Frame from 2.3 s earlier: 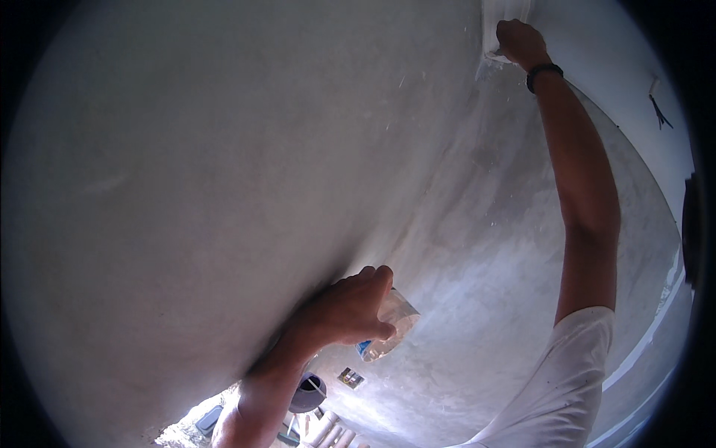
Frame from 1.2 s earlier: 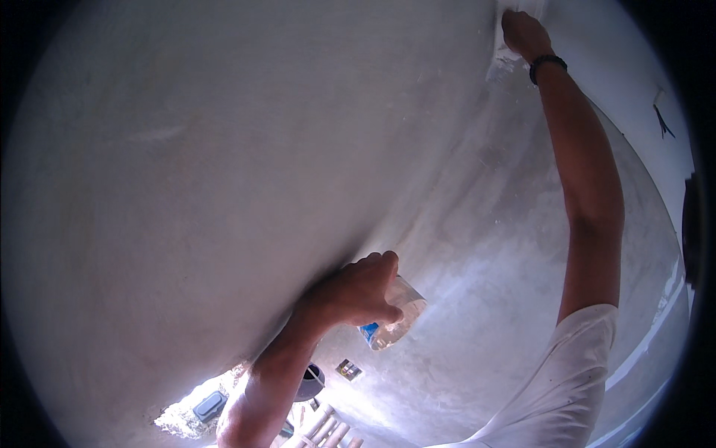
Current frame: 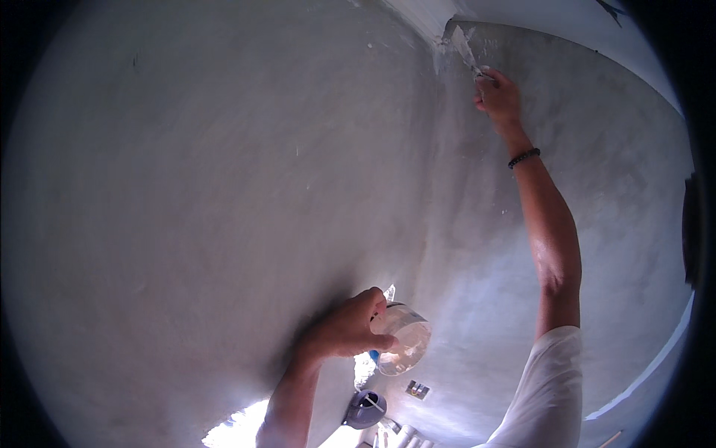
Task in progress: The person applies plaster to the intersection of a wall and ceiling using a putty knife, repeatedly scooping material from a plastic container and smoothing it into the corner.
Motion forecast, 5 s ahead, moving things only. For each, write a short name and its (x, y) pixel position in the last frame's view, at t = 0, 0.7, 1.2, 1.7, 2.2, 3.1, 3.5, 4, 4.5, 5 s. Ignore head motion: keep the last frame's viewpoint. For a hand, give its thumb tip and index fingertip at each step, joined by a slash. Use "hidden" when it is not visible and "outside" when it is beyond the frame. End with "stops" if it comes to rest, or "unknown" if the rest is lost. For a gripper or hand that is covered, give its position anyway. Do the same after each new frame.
plaster-covered putty knife: (471, 63) (452, 66) (447, 70) (463, 77) (455, 76) (484, 89) (489, 83) (481, 61) (474, 52) (480, 51)
right hand: (478, 78)/(476, 72) (453, 76)/(454, 72) (453, 82)/(450, 76) (463, 83)/(465, 79) (454, 81)/(456, 79) (484, 94)/(483, 91) (487, 92)/(488, 86) (498, 72)/(492, 58) (495, 61)/(487, 50) (496, 60)/(491, 51)

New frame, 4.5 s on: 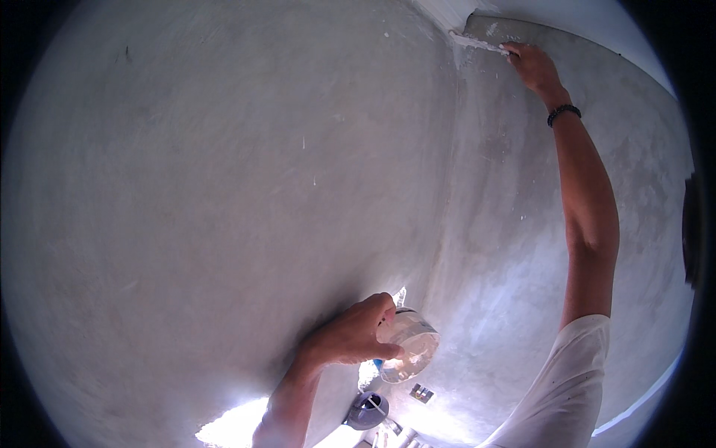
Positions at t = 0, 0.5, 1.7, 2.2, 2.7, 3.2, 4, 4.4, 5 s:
small round plastic plaster container: (406, 345) (407, 345) (407, 345) (405, 347) (401, 343) (403, 337) (388, 353) stops
plaster-covered putty knife: (490, 47) (496, 46) (499, 44) (487, 44) (525, 94) (474, 333) (426, 339) (427, 356) (405, 381)
left hand: (399, 355)/(386, 323) (401, 351)/(388, 320) (401, 351)/(388, 319) (400, 351)/(387, 319) (388, 342)/(376, 314) (381, 332)/(372, 307) (390, 344)/(388, 315) (388, 348)/(382, 319) (388, 347)/(375, 320)
right hand: (511, 57)/(503, 45) (512, 56)/(507, 46) (513, 54)/(507, 43) (501, 53)/(495, 42) (540, 118)/(538, 104) (507, 355)/(502, 330) (459, 364)/(440, 341) (450, 378)/(438, 355) (425, 404)/(418, 385)

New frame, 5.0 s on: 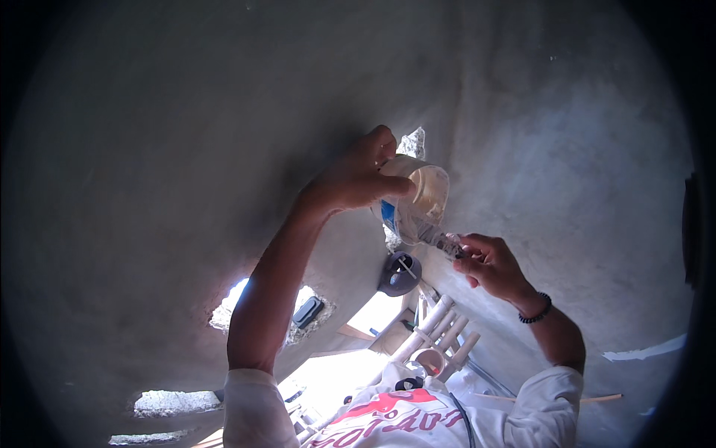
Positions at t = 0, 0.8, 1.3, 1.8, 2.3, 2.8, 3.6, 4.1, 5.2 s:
small round plastic plaster container: (412, 198) (419, 183) (418, 184) (415, 188) (416, 187) (426, 179) stops
plaster-covered putty knife: (434, 236) (438, 248) (467, 269) (465, 239) (446, 251) (448, 248) hidden hidden hidden
left hand: (408, 189)/(391, 158) (411, 171)/(390, 150) (407, 181)/(386, 151) (401, 196)/(389, 158) (406, 187)/(388, 157) (410, 167)/(387, 144) (408, 177)/(389, 153) stops
right hand: (456, 266)/(449, 242) (448, 283)/(447, 267) (476, 303)/(479, 284) (492, 268)/(484, 253) (466, 276)/(453, 254) (475, 277)/(457, 256) outside unknown

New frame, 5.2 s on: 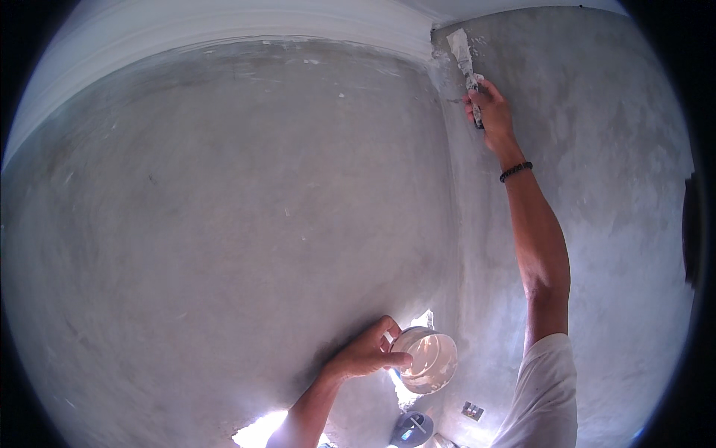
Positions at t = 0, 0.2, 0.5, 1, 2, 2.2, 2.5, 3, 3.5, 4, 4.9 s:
small round plastic plaster container: (425, 360) (425, 360) (425, 361) (422, 359) (422, 353) (412, 350) (418, 364) (416, 374) (418, 368) (418, 358) (420, 358)
plaster-covered putty knife: (469, 74) (463, 72) (458, 74) (501, 163) hidden hidden hidden (415, 400) (447, 372) (437, 377) (425, 406)
right hand: (468, 92)/(469, 81) (463, 88)/(466, 76) (459, 89)/(460, 77) (516, 185)/(506, 174) (453, 369)/(455, 362) (431, 386)/(435, 382) (423, 416)/(426, 408) (437, 428)/(431, 410) (456, 395)/(459, 388) (458, 402)/(452, 384) (427, 433)/(428, 415)

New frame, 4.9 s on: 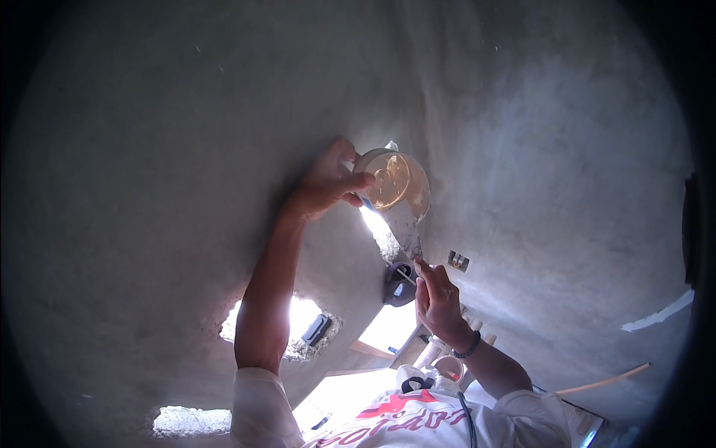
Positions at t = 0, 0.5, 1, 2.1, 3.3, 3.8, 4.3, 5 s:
plaster-covered putty knife: (413, 248) (410, 267) (409, 237) (435, 237) (454, 27) outside outside outside
left hand: (370, 179)/(358, 163) (374, 178)/(360, 164) (369, 176)/(356, 161) (372, 197)/(361, 170) (373, 186)/(360, 168) (378, 191)/(367, 171) (380, 198)/(367, 171) (383, 193)/(371, 171)
right hand: (423, 281)/(419, 257) (425, 298)/(417, 278) (421, 266)/(415, 253) (453, 263)/(454, 252) (464, 57)/(456, 40) outside outside outside

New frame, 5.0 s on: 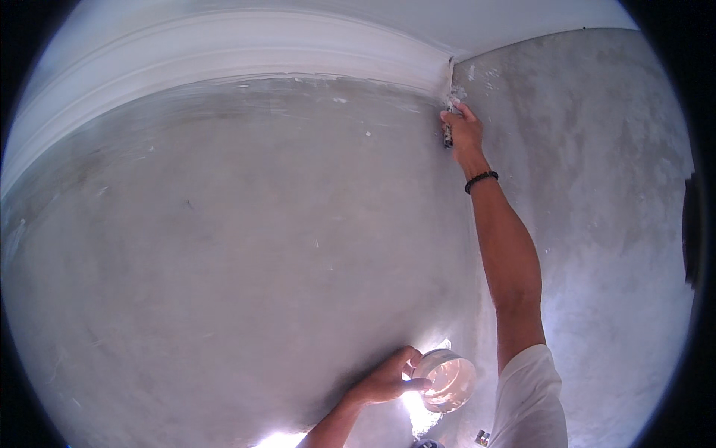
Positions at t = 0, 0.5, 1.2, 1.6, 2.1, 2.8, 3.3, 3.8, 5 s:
plaster-covered putty knife: (450, 102) (470, 101) (463, 94) (466, 95) (474, 98) (478, 104) (473, 97) (526, 238) (488, 404)
right hand: (439, 113)/(447, 102) (464, 119)/(470, 108) (467, 111)/(466, 101) (474, 110)/(472, 97) (478, 111)/(478, 100) (482, 116)/(481, 107) (478, 108)/(475, 98) (529, 273)/(528, 254) (488, 426)/(494, 410)

